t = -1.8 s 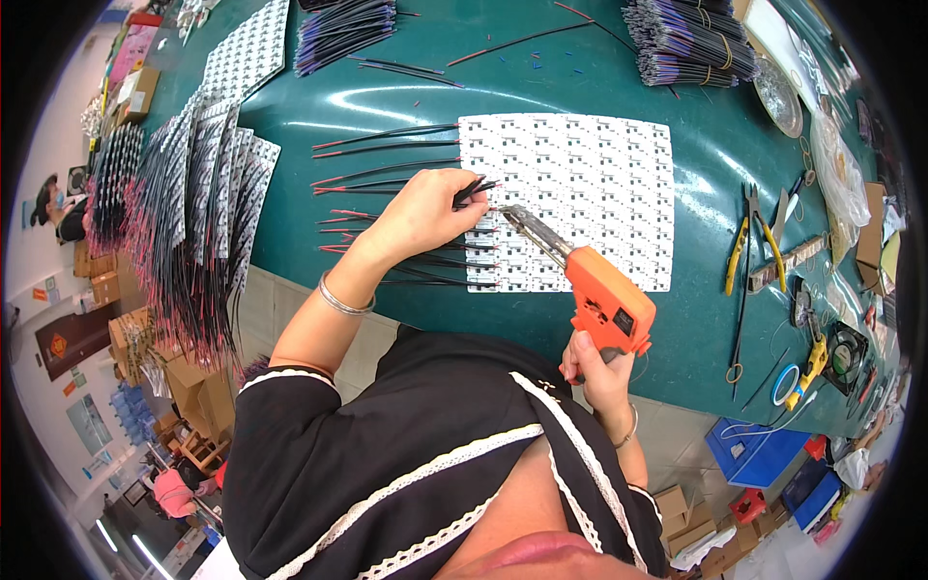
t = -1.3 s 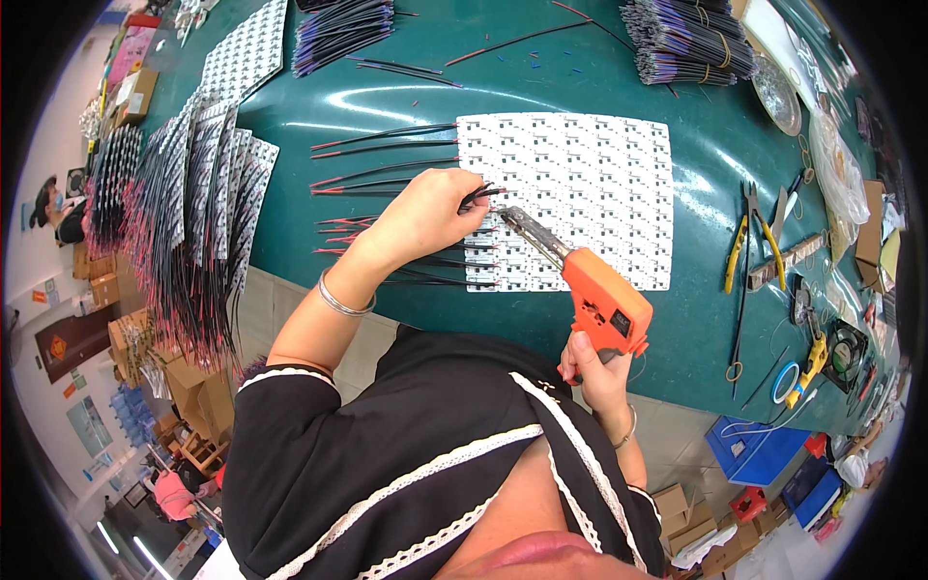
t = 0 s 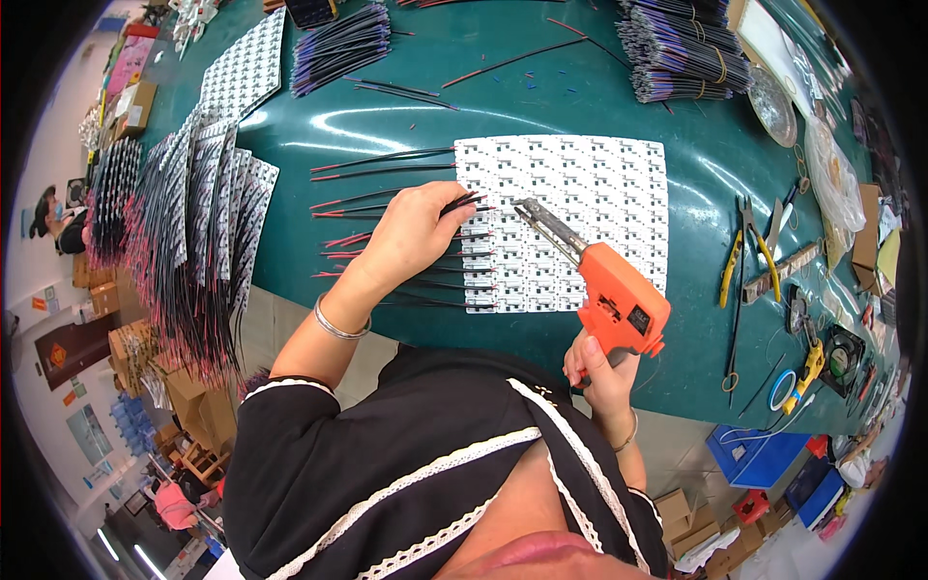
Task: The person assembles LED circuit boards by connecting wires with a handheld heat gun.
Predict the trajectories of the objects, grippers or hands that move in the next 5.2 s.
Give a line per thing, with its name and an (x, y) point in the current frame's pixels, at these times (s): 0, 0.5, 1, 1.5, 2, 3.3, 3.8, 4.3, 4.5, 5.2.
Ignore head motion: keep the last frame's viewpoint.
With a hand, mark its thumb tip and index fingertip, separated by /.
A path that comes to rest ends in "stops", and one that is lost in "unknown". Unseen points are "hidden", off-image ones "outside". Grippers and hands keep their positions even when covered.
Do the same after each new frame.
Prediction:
orange soldering gun: (613, 287) (597, 289) (598, 289) (593, 292) (615, 280) (593, 264) (595, 264) (601, 265) (596, 267) (622, 253)
small bunch of red-tipped black wires: (416, 225) (417, 230) (417, 229) (414, 211) (414, 214) (415, 214) (417, 213) (416, 211) (415, 201) (412, 203)
right hand: (588, 337)/(584, 307) (576, 336)/(572, 321) (576, 337)/(573, 320) (573, 339)/(570, 322) (591, 330)/(585, 305) (574, 311)/(574, 313) (575, 316)/(576, 300) (578, 318)/(578, 306) (577, 318)/(578, 303) (600, 308)/(595, 286)

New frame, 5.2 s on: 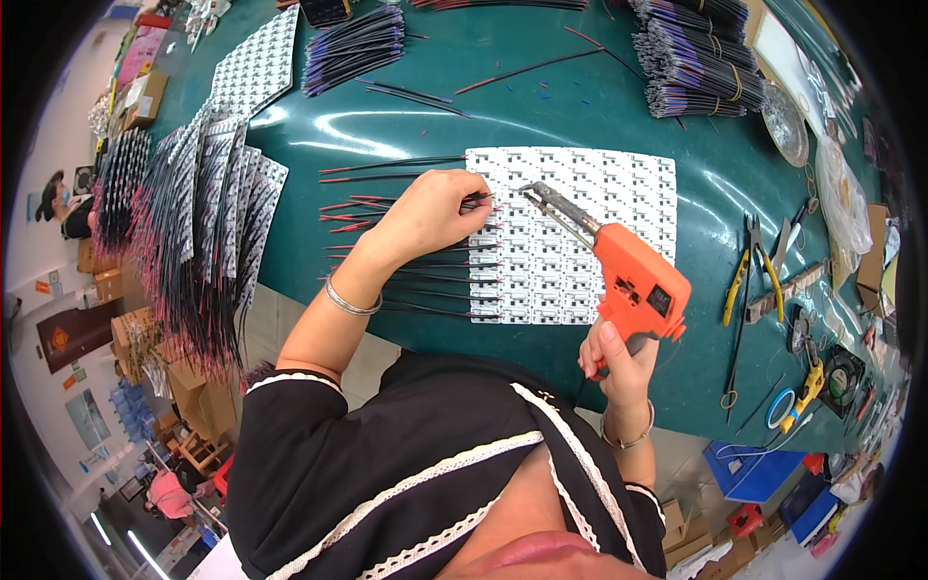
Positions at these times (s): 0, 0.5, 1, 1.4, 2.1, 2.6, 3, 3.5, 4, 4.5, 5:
orange soldering gun: (629, 270) (606, 281) (648, 250) (643, 236) (612, 253) (607, 256) (603, 254) (621, 254) (608, 259) stops
small bunch of red-tipped black wires: (420, 210) (422, 207) (416, 209) (405, 197) (419, 199) stops
left hand: (485, 208)/(483, 201) (486, 208)/(481, 201) (477, 207)/(478, 195) (456, 184)/(456, 174) (483, 188)/(477, 184) stops
right hand: (604, 324)/(600, 301) (586, 332)/(584, 321) (619, 305)/(613, 274) (617, 291)/(610, 260) (590, 306)/(588, 288) (587, 306)/(585, 293) (586, 304)/(585, 299) (596, 308)/(590, 290) (587, 309)/(587, 302) stops

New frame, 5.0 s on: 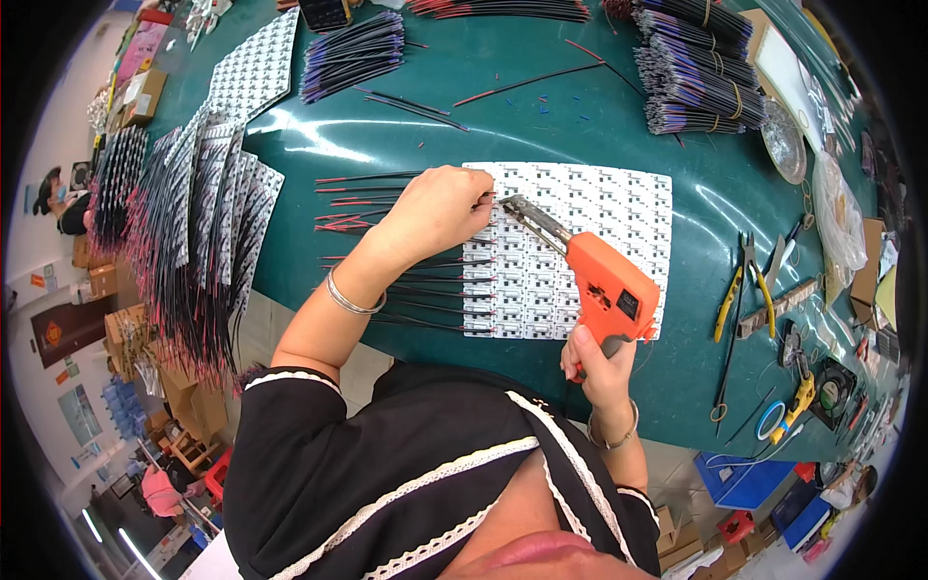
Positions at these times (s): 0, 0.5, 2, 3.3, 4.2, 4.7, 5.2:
orange soldering gun: (602, 275) (641, 248) (596, 252) (611, 252) (603, 257) (608, 258) (599, 261)
small bunch of red-tipped black wires: (418, 210) (411, 213) (421, 201) (420, 200) (420, 191) (418, 191) (415, 197)
left hand: (482, 204)/(479, 197) (470, 209)/(472, 193) (483, 186)/(480, 181) stops
right hand: (578, 326)/(576, 315) (610, 304)/(607, 279) (576, 304)/(579, 298) (586, 306)/(585, 290) (581, 308)/(579, 293) stops

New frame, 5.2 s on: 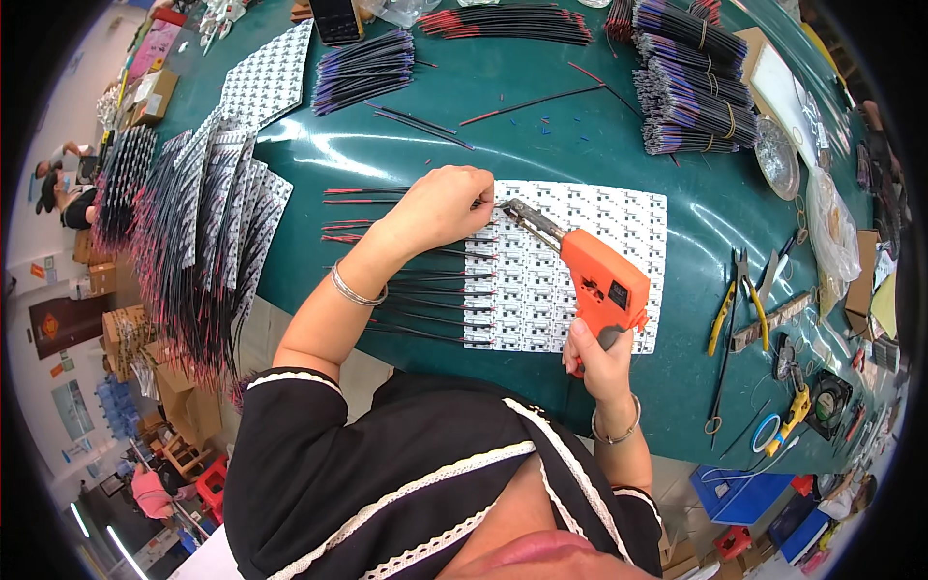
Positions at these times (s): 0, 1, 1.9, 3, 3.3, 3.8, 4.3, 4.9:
orange soldering gun: (596, 273) (647, 283) (652, 294) (637, 289) (617, 290) (611, 288) (616, 290) (608, 293)
small bunch of red-tipped black wires: (420, 209) (456, 212) (433, 215) (441, 212) (447, 216) (451, 217) (450, 217) (454, 195)
left hand: (484, 203)/(479, 200) (501, 214)/(497, 208) (476, 221)/(484, 209) (497, 201)/(498, 198) (507, 210)/(504, 205) stops
right hand: (576, 319)/(575, 308) (628, 318)/(620, 314) (630, 331)/(621, 308) (608, 336)/(606, 306) (587, 338)/(586, 325) (582, 334)/(581, 331) (586, 335)/(585, 331) (581, 337)/(579, 342)

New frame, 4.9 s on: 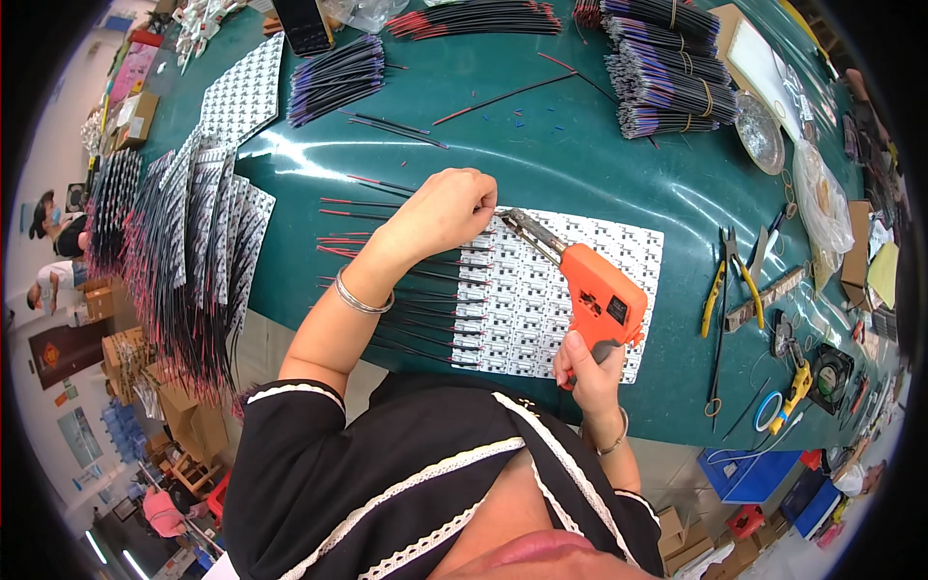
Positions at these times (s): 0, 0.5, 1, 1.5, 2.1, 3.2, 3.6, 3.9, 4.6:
orange soldering gun: (594, 286) (637, 280) (652, 286) (636, 275) (652, 285) (697, 369) (649, 422) (626, 427) (591, 431)
thick bunch of red-tipped black wires: (473, 19) (473, 19) (477, 16) (479, 20) (424, 47) (425, 340) (429, 340) (432, 340) (452, 357)
left hand: (486, 207)/(481, 204) (487, 204)/(480, 202) (493, 24)/(500, 4) (479, 16)/(480, 2) outside (471, 333)/(476, 310) (472, 342)/(468, 323) (477, 339)/(470, 324) (491, 355)/(481, 338)
right hand: (570, 333)/(568, 338) (611, 325)/(602, 306) (628, 326)/(617, 303) (609, 314)/(600, 307) (622, 320)/(613, 302) (664, 409)/(659, 346) (622, 457)/(622, 403) (593, 460)/(599, 416) (567, 463)/(565, 447)

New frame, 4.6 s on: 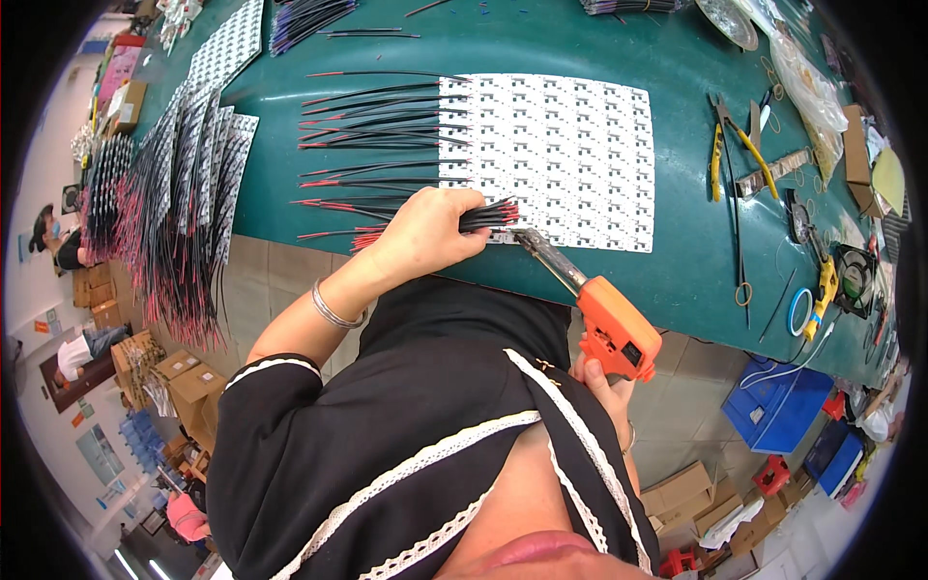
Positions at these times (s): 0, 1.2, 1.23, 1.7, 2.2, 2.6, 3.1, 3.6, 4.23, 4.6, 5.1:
orange soldering gun: (612, 318) (615, 320) (615, 320) (622, 321) (628, 311) (622, 305) (617, 303) (607, 298) (613, 300) (610, 300) (624, 295)
thick bunch of red-tipped black wires: (438, 226) (440, 226) (439, 226) (442, 227) (437, 204) (430, 207) (429, 211) (430, 208) (428, 200) (429, 200) (422, 189)
left hand: (485, 231)/(472, 215) (482, 231)/(477, 223) (481, 231)/(476, 224) (479, 235)/(476, 225) (481, 204)/(473, 187) (482, 213)/(469, 195) (480, 216)/(464, 204) (478, 219)/(461, 211) (482, 215)/(462, 205) (481, 218)/(464, 206) (487, 200)/(469, 185)
right hand: (590, 359)/(586, 345) (593, 361)/(587, 343) (592, 361)/(586, 344) (600, 362)/(592, 342) (605, 353)/(595, 325) (600, 346)/(591, 333) (594, 345)/(587, 339) (586, 341)/(581, 341) (592, 343)/(585, 332) (592, 343)/(585, 339) (602, 336)/(591, 322)

